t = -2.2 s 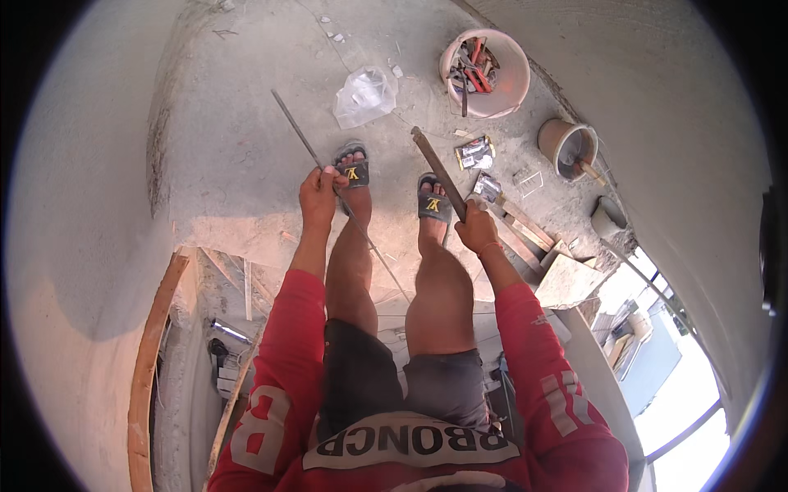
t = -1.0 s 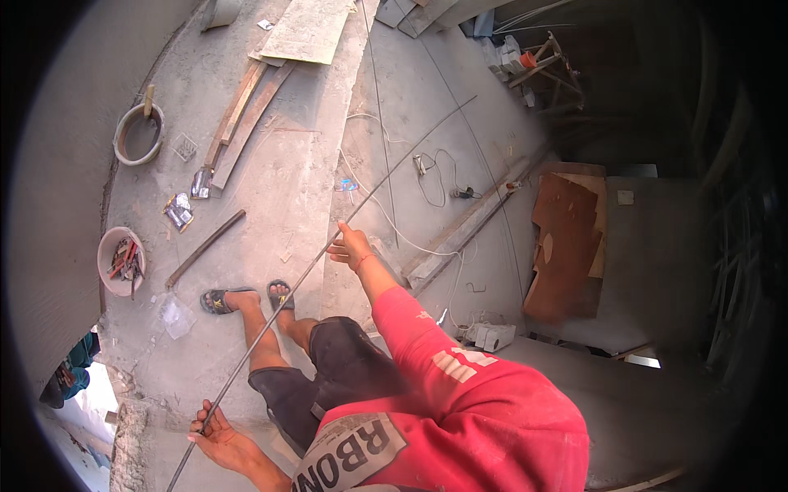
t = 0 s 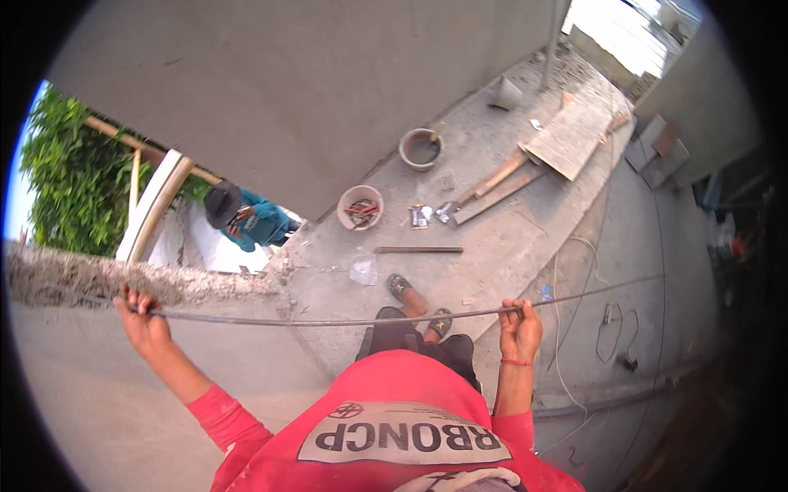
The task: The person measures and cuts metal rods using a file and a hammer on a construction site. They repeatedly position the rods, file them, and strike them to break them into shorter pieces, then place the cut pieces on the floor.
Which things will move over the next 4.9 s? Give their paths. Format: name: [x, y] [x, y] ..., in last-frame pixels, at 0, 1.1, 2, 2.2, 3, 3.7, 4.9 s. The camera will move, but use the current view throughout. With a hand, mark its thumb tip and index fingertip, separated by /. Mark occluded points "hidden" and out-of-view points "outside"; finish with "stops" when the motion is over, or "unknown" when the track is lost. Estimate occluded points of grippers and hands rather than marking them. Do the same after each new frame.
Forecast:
long thin steel rod: [425, 317] [572, 261] [617, 281] [618, 278] [588, 285] [570, 285] [547, 295]
left hand: [116, 295]/[126, 281] [114, 120]/[115, 127] [194, 179]/[195, 188] [267, 190]/[293, 171] [292, 220]/[297, 221] [313, 265]/[326, 258] [338, 268]/[349, 271]
right hand: [528, 301]/[522, 301] [627, 277]/[622, 270] [638, 285]/[635, 281] [621, 276]/[617, 275] [592, 282]/[589, 287] [584, 285]/[582, 289] [572, 297]/[569, 297]

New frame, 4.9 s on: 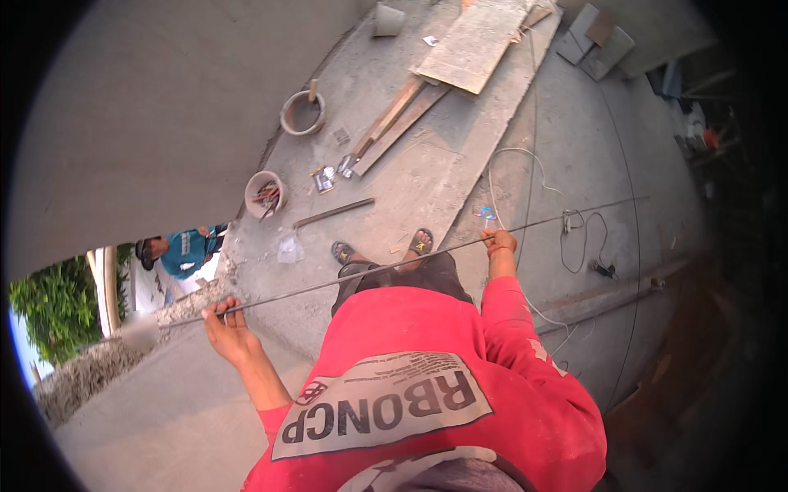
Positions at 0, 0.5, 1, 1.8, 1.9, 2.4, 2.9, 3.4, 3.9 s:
long thin steel rod: [437, 253] [407, 258] [399, 258] [312, 274] [306, 281] [358, 261] [375, 249] [389, 237] [395, 241]
left hand: [202, 311]/[214, 306] [220, 299]/[233, 294] [227, 289]/[241, 284] [207, 287]/[216, 272] [178, 299]/[182, 280] [119, 294]/[121, 284] [135, 285]/[135, 280] [137, 269]/[139, 266] [138, 273]/[136, 267]
right hand: [496, 230]/[494, 229] [509, 223]/[506, 225] [468, 209]/[475, 203] [333, 264]/[346, 267] [337, 265]/[351, 269] [328, 263]/[338, 267] [393, 233]/[399, 237] [442, 220]/[439, 218] [440, 224]/[435, 221]

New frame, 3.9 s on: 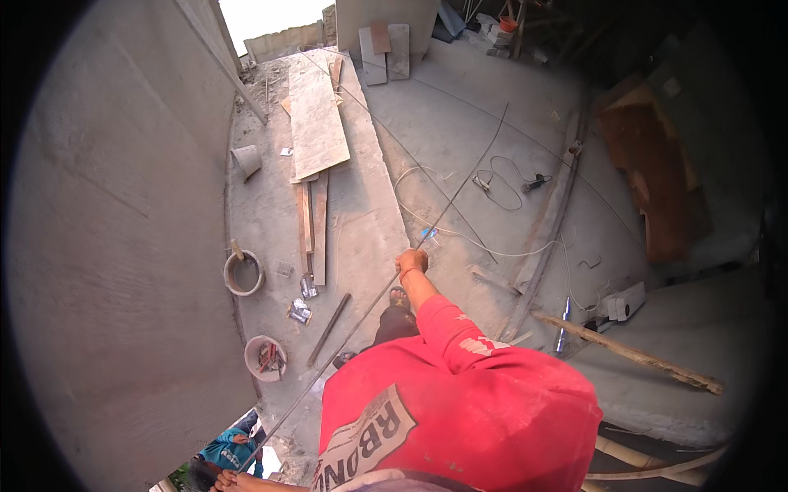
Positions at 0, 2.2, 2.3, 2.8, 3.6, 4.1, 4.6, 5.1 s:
long thin steel rod: [394, 278] [395, 323] [387, 324] [389, 316] [381, 324] [365, 335] [362, 330] [372, 326]
left hand: [215, 481]/[208, 476] outside outside outside/[265, 490] outside outside outside/[243, 490] outside
right hand: [409, 250]/[403, 252] [430, 252]/[425, 252] [431, 246]/[422, 247] [429, 242]/[423, 245] [433, 238]/[428, 242] [415, 251]/[408, 257] [413, 239]/[413, 244] [410, 248]/[409, 253]

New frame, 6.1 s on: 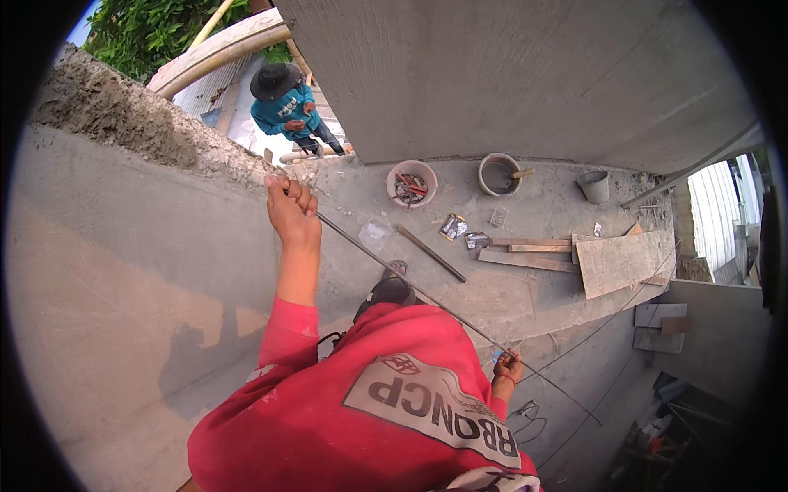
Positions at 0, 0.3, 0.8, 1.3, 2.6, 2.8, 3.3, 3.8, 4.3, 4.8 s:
long thin steel rod: [469, 325] [468, 331] [472, 334] [476, 341] [468, 340] [468, 340] [488, 350] [480, 343] [484, 337] [491, 339]
left hand: [266, 175]/[287, 185] [273, 170]/[293, 180] [272, 172]/[292, 182] [272, 173]/[291, 183] [268, 176]/[286, 186] [268, 177]/[286, 186] [257, 153]/[268, 168] [263, 141]/[266, 151] [276, 148]/[274, 152] [263, 138]/[282, 148]
right hand: [520, 356]/[514, 350] [511, 360]/[506, 353] [510, 356]/[506, 350] [507, 357]/[502, 352] [502, 359]/[497, 353] [501, 358]/[497, 352] [491, 350]/[486, 344] [489, 345]/[485, 340] [492, 339]/[489, 333] [500, 337]/[495, 335]

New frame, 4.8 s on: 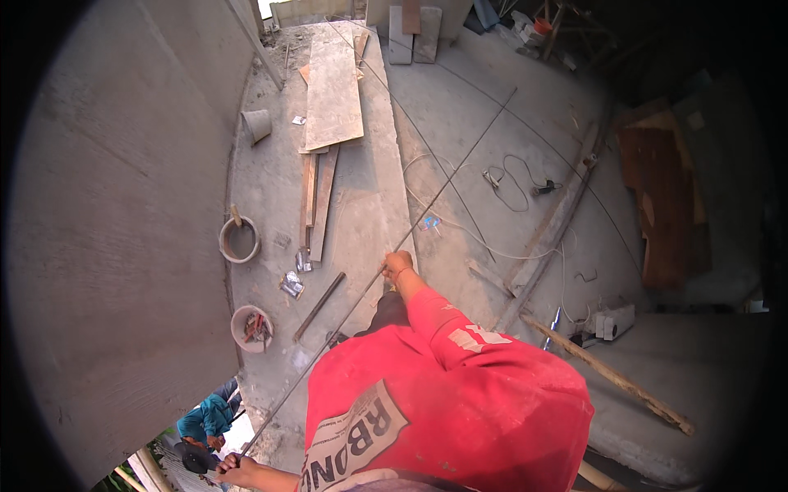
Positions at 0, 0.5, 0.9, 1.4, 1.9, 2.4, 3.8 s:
long thin steel rod: [377, 277] [376, 259] [368, 264] [372, 255] [343, 266] [353, 314] [423, 209]
rusty metal pipe: [319, 306] [319, 306] [319, 306] [319, 306] [319, 306] [319, 306] [451, 187]
left hand: [212, 478]/[217, 466] [195, 462]/[203, 450] [220, 484]/[227, 475] [185, 477]/[196, 470] [180, 485]/[191, 474] [254, 447]/[264, 443] [253, 357]/[263, 362]
right hand: [385, 253]/[384, 257] [392, 232]/[388, 232] [383, 234]/[380, 235] [389, 229]/[384, 229] [384, 220]/[378, 220] [384, 291]/[379, 290] [436, 194]/[430, 199]

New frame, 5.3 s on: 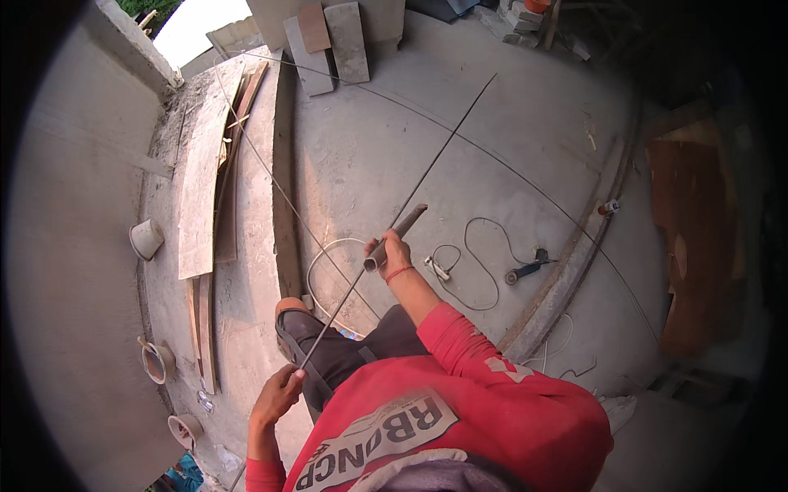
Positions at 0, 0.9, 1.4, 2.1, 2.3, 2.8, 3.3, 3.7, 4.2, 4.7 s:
long thin steel rod: [352, 285] [406, 221] [389, 235] [424, 170] [432, 161] [445, 163] [442, 163] [435, 168] stops
rusty metal pipe: [396, 235] [434, 183] [450, 137] [454, 118] [451, 127] [464, 131] [498, 130] [499, 114] [493, 111] [485, 105]
left hand: [298, 374]/[303, 382] [392, 237]/[397, 252] [393, 227]/[394, 239] [412, 188]/[417, 202] [428, 165]/[429, 176] [446, 162]/[447, 174] [441, 160]/[440, 171] [434, 166]/[432, 175] stops
right hand: [384, 233]/[382, 236] [421, 188]/[415, 193] [455, 135]/[444, 140] [455, 126]/[450, 134] [451, 134]/[445, 143] [462, 140]/[459, 152] [511, 144]/[514, 149] [518, 122]/[515, 128] [513, 114]/[512, 121] [502, 107]/[501, 113]

